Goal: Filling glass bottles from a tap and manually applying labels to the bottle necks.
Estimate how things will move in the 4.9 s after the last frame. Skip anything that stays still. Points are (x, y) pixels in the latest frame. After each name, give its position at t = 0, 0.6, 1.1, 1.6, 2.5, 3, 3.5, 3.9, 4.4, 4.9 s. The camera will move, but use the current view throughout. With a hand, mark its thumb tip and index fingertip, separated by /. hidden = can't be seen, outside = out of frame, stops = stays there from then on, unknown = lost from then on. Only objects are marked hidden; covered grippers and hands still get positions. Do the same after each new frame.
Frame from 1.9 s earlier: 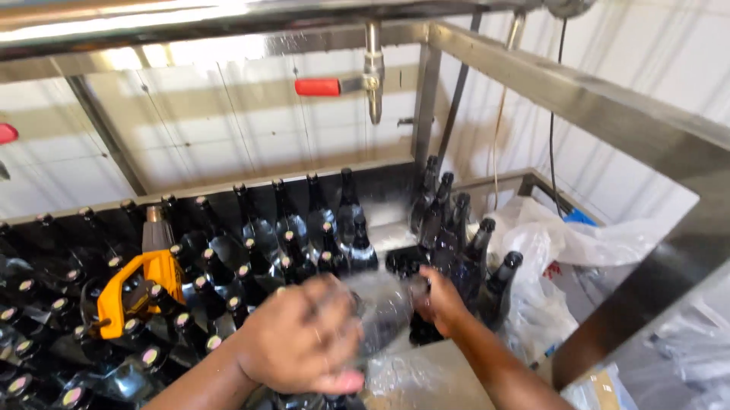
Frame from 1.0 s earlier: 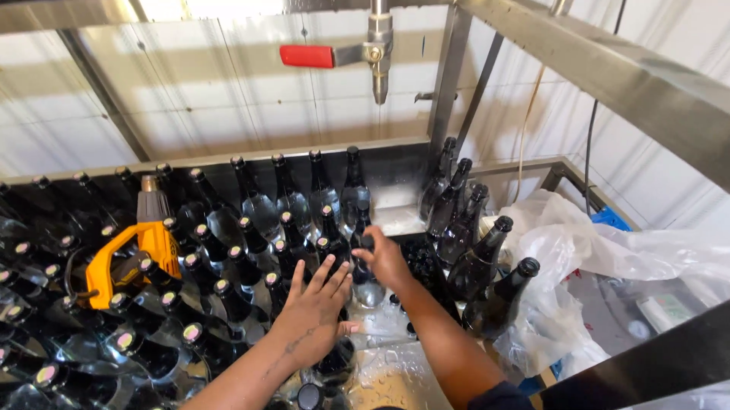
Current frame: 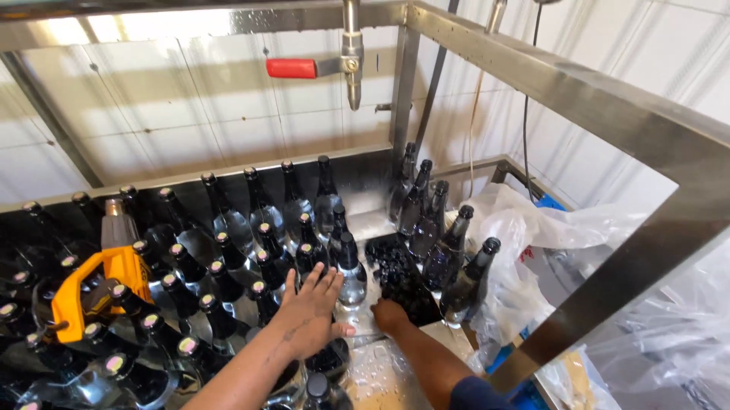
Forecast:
glass bottle: (468, 287) (468, 290) (469, 292) (398, 266) (315, 263) (325, 271) (382, 280) (408, 257) (357, 299) (357, 299)
left hand: (357, 327)/(342, 272) (364, 320)/(352, 268) (363, 318)/(344, 270) (320, 215)/(321, 226) (241, 242)/(236, 240) (276, 261)/(263, 238) (380, 304)/(374, 248) (363, 301)/(344, 246) (349, 299)/(340, 274) (347, 302)/(338, 282)
right hand: (373, 311)/(374, 310) (468, 226)/(487, 217) (474, 244)/(476, 241) (522, 240)/(522, 220) (428, 229)/(402, 244) (441, 246)/(420, 254) (430, 270)/(427, 291) (464, 222)/(465, 231) (378, 259)/(369, 258) (381, 296)/(380, 292)

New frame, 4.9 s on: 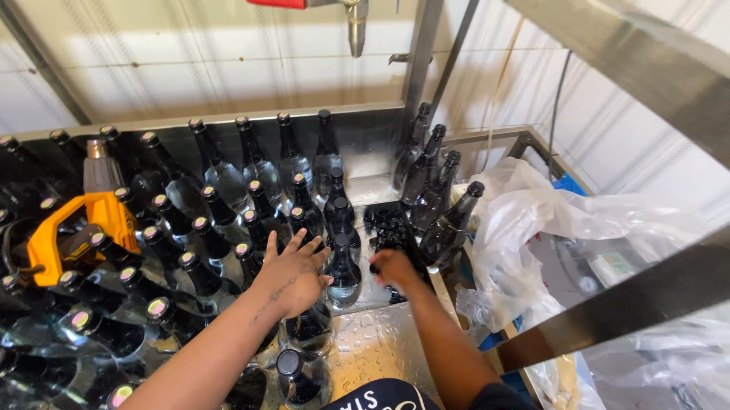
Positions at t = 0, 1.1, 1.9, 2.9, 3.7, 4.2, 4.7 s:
glass bottle: (448, 228) (423, 261) (272, 301) (340, 337) (360, 310) stops
left hand: (332, 276)/(326, 253) (318, 259)/(303, 226) (209, 239)/(236, 234) (283, 408)/outside (354, 322)/(361, 257) (364, 314)/(368, 257) (358, 319)/(366, 254)
right hand: (373, 267)/(373, 262) (448, 197)/(456, 183) (464, 214)/(438, 213) (450, 227)/(436, 241) (356, 276)/(359, 271) (374, 265)/(381, 262) (394, 235)/(388, 225)

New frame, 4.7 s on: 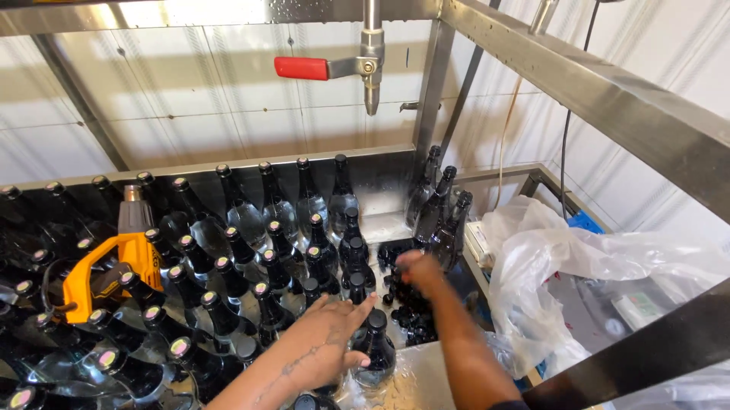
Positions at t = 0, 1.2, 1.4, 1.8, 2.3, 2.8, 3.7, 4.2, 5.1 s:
glass bottle: (448, 235) (405, 238) (304, 282) (247, 320) (248, 379) outside outside stops
left hand: (367, 363)/(375, 295) (250, 288)/(249, 261) (200, 263)/(242, 253) (149, 303)/(200, 292) outside/(90, 388) outside outside/(379, 328) (381, 385)/(383, 316) (362, 363)/(380, 315)
right hand: (404, 274)/(398, 264) (431, 193)/(430, 185) (468, 239)/(451, 226) (401, 276)/(383, 236) (444, 265)/(435, 293) (538, 318)/(530, 346) (434, 286)/(428, 290) (393, 313)/(393, 318) (437, 167)/(436, 162)

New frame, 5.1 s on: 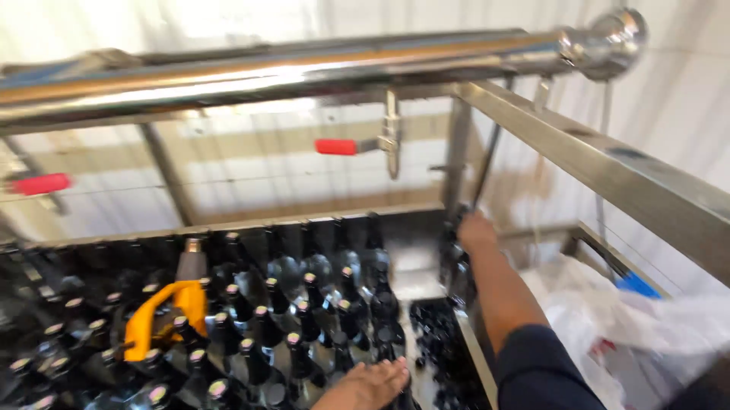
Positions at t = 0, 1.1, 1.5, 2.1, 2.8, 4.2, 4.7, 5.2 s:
glass bottle: (462, 273) (289, 362) (274, 377) (264, 371) (421, 276) (406, 256) stops
left hand: outside/(410, 377) (233, 328)/(263, 316) (221, 356)/(238, 340) (200, 342)/(227, 338) (401, 389)/(356, 307) outside/(416, 401) outside/(413, 396) outside/(411, 390)
right hand: (469, 225)/(468, 220) (449, 271)/(423, 248) (403, 265)/(400, 276) (397, 295)/(426, 308) (482, 194)/(484, 201) (423, 375)/(419, 369) (425, 329)/(419, 329) (451, 200)/(457, 198)

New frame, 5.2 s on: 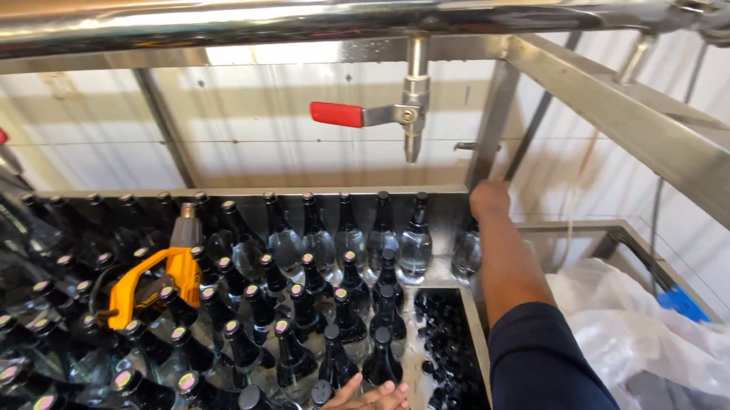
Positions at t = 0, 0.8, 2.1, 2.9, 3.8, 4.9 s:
glass bottle: (469, 245) hidden hidden (494, 394) (451, 384) hidden
left hand: outside/(410, 403) (288, 309)/(303, 292) (267, 305)/(286, 301) (356, 395)/outside (400, 408)/(398, 350) outside
right hand: (478, 187)/(486, 185) (528, 182)/(523, 183) outside/(571, 390) (530, 307)/(514, 310) (452, 331)/(457, 335) (317, 338)/(294, 318)

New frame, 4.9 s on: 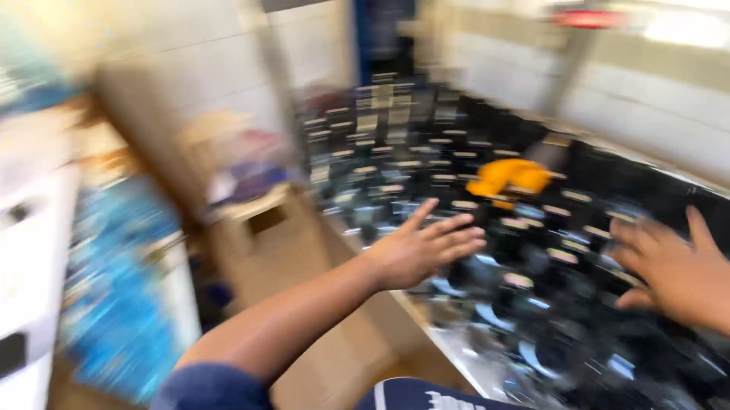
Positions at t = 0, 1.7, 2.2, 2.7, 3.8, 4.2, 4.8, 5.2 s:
white strip of label stickers: hidden (406, 281) (514, 285) (545, 338) (489, 305) (518, 310) (527, 328) (521, 335)
left hand: (434, 263)/(478, 243) (392, 295)/(410, 274) (516, 304)/(520, 291) (549, 357)/(556, 339) (489, 306)/(496, 291) (512, 315)/(523, 301) (522, 329)/(533, 334) (514, 335)/(522, 334)

